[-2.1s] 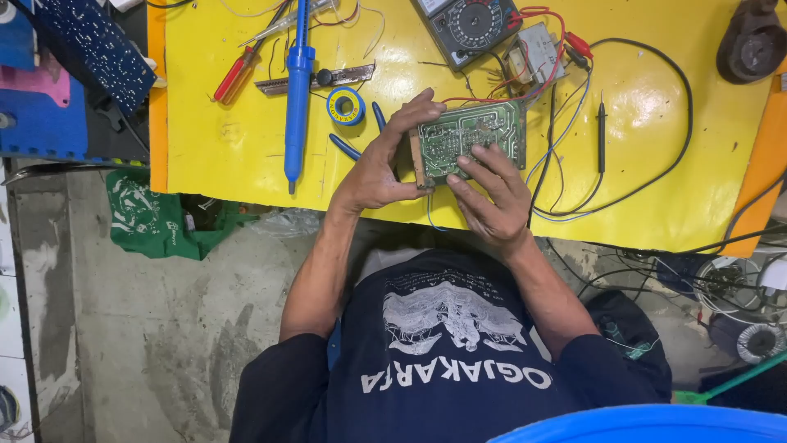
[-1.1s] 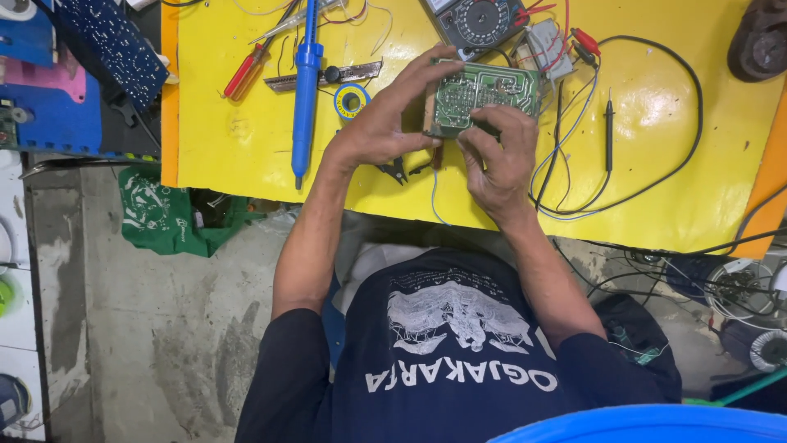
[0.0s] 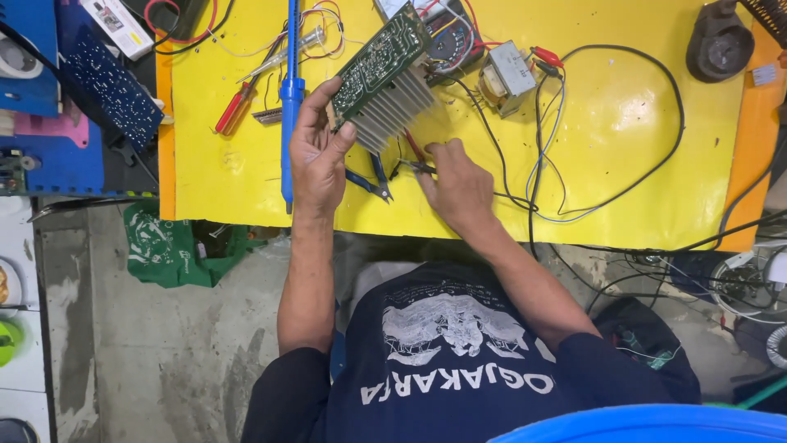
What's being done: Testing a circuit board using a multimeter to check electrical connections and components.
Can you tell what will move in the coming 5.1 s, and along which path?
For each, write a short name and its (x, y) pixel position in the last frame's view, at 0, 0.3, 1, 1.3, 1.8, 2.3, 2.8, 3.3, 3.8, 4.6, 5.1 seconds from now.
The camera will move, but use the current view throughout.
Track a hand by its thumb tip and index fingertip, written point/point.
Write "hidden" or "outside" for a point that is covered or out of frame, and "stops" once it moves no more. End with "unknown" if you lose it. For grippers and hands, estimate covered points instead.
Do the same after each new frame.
green circuit board with heatsink: (384, 76) (365, 79) (412, 106) (387, 97) (369, 96) (361, 86) (419, 121) (417, 122) (417, 122) (411, 122) (446, 122)
black multimeter probe: (424, 169) (475, 176) (654, 148) (483, 223) (498, 234) (664, 187) (624, 210) (471, 226) (548, 157) (466, 125) (498, 159)
red multimeter probe: (416, 149) (452, 169) (638, 156) (460, 214) (465, 242) (647, 172) (615, 182) (439, 218) (373, 205) (375, 205) (376, 181)
left hand: (354, 128)/(336, 82) (317, 102)/(318, 76) (395, 164)/(368, 123) (341, 124)/(338, 104) (314, 85)/(319, 76) (305, 88)/(308, 76) (422, 178)/(379, 138) (435, 229)/(435, 222) (376, 189)/(360, 172) (380, 176)/(367, 153) (392, 159)/(386, 130)
right hand: (423, 170)/(429, 152) (466, 183)/(473, 169) (638, 174)/(623, 163) (479, 229)/(471, 211) (489, 246)/(471, 237) (658, 181)/(637, 162) (595, 189)/(615, 163) (443, 229)/(447, 217) (548, 167)/(562, 116) (446, 114)/(463, 87) (476, 142)/(496, 124)

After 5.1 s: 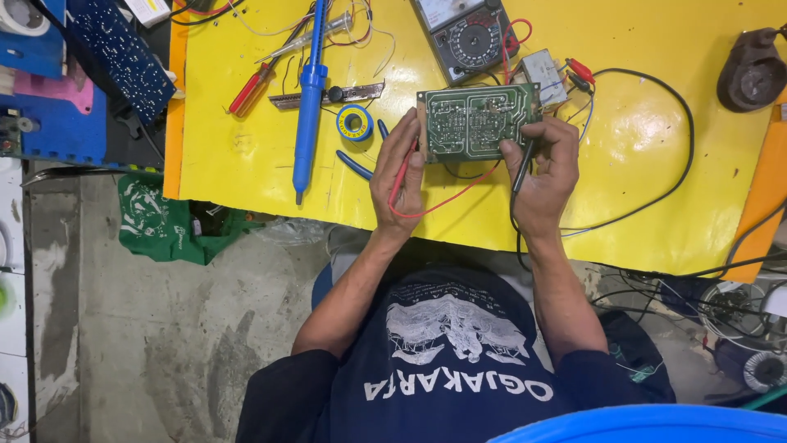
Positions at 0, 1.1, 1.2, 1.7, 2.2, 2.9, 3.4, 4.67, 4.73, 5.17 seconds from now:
black multimeter probe: (524, 165) (479, 195) (477, 196) (470, 199) (468, 200) (470, 199) (473, 198) stops
red multimeter probe: (400, 176) (414, 189) (415, 191) (423, 196) stops
left hand: (418, 155)/(414, 124) (442, 167)/(436, 156) (444, 168)/(438, 157) (447, 168)/(440, 157) (447, 168)/(440, 158) (446, 169)/(440, 158) (446, 166)/(439, 154) (447, 172)/(438, 160) stops
right hand: (504, 145)/(528, 129) (466, 176)/(470, 159) (465, 176)/(468, 166) stops

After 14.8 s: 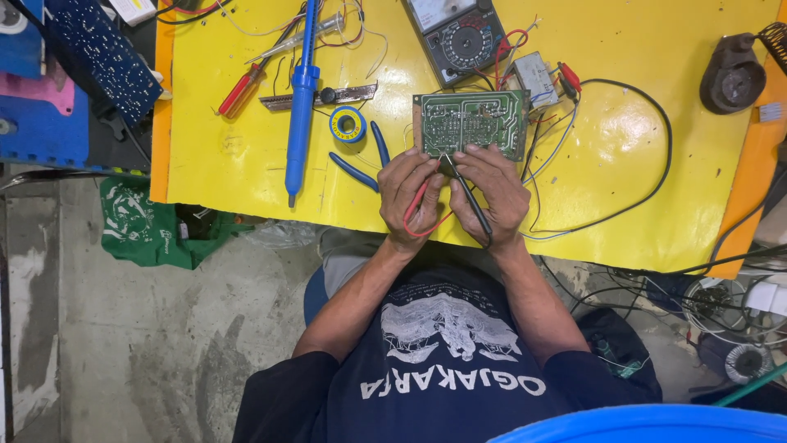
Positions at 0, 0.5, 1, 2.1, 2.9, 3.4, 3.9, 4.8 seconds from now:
black multimeter probe: (472, 201) (469, 200) (471, 199) (471, 198) (471, 200) (472, 199) (471, 199) (497, 169)
red multimeter probe: (417, 199) (418, 197) (421, 186) (421, 181) (393, 156) (395, 156) (393, 156) (404, 157)
left hand: (444, 174)/(433, 163) (445, 170)/(435, 160) (444, 163)/(439, 153) (446, 160)/(441, 150) (414, 138)/(413, 121) (416, 138)/(414, 122) (415, 136)/(413, 121) (424, 139)/(419, 123)
right hand: (455, 178)/(460, 168) (455, 175)/(461, 167) (457, 176)/(463, 167) (456, 178)/(463, 167) (457, 177)/(463, 168) (457, 177)/(463, 168) (457, 176)/(462, 166) (478, 149)/(486, 136)

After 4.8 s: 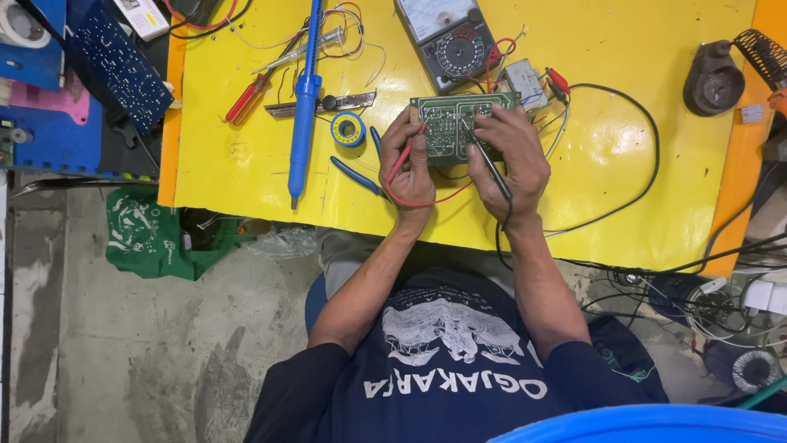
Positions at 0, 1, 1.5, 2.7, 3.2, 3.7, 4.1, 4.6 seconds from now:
left hand: (421, 140)/(416, 125) (432, 135)/(429, 122) (433, 134)/(430, 122) (439, 136)/(436, 124) unknown
right hand: (473, 147)/(479, 135) (461, 141)/(467, 124) stops

